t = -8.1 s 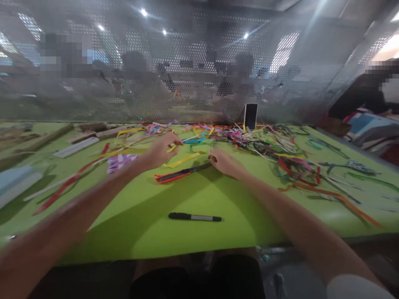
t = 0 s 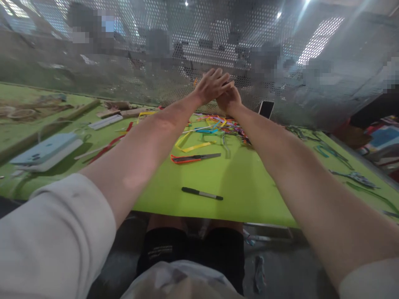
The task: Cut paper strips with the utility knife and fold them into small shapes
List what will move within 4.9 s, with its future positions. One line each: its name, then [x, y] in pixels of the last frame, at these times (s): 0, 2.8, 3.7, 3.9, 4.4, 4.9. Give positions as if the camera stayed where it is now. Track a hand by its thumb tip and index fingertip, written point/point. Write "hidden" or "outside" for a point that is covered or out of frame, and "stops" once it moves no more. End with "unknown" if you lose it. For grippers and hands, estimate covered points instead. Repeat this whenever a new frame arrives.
left hand: [224, 96]/[231, 85] [205, 148]/[214, 143] [196, 158]/[202, 159] [195, 157]/[201, 158] [192, 158]/[202, 159] [195, 159]/[203, 158]
right hand: [207, 100]/[208, 90] [192, 156]/[193, 152] [218, 151]/[214, 153] stops

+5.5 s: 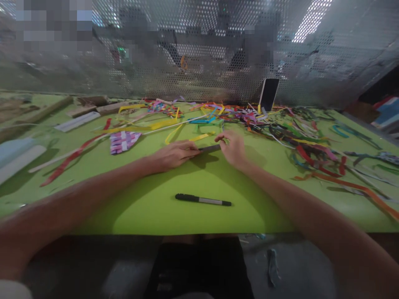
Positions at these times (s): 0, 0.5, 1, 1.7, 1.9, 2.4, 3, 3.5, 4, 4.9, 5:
red and black utility knife: [194, 152] [191, 146] [198, 134] [198, 137] [198, 137] [199, 138] [199, 140] [203, 140] [203, 144] [204, 145] [209, 142]
left hand: [192, 154]/[203, 154] [188, 150]/[190, 143] [204, 135]/[197, 143] [204, 139]/[195, 147] [205, 140]/[197, 147] [204, 144]/[200, 148] [203, 145]/[200, 148] [204, 144]/[198, 157] [204, 148]/[201, 152] [200, 156]/[205, 149] [203, 153]/[206, 146]
right hand: [219, 140]/[215, 143] [225, 136]/[219, 134] [211, 131]/[209, 132] [196, 138]/[188, 136] [197, 137]/[188, 132] [198, 138]/[189, 131] [200, 139]/[195, 142] [203, 136]/[202, 141] [208, 134]/[207, 142] [213, 130]/[214, 137] [221, 126]/[221, 133]

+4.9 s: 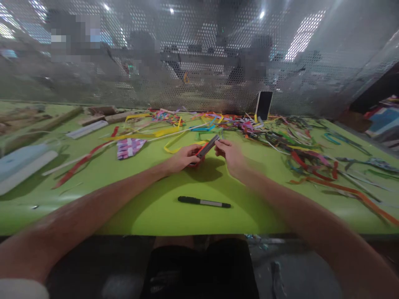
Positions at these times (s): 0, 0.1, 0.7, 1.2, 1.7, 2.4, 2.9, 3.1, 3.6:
left hand: [200, 161]/[205, 154] [203, 159]/[206, 152] [205, 150]/[200, 155] [204, 152]/[199, 158] [201, 154]/[197, 159] [205, 155]/[205, 157] [201, 152]/[198, 155] [200, 153]/[200, 153] [198, 155]/[201, 148]
right hand: [213, 138]/[214, 143] [220, 133]/[220, 140] [220, 134]/[220, 142] [214, 136]/[216, 142] [217, 138]/[218, 143] [219, 134]/[221, 143] [216, 135]/[218, 144] [216, 136]/[218, 144] [220, 133]/[220, 141]

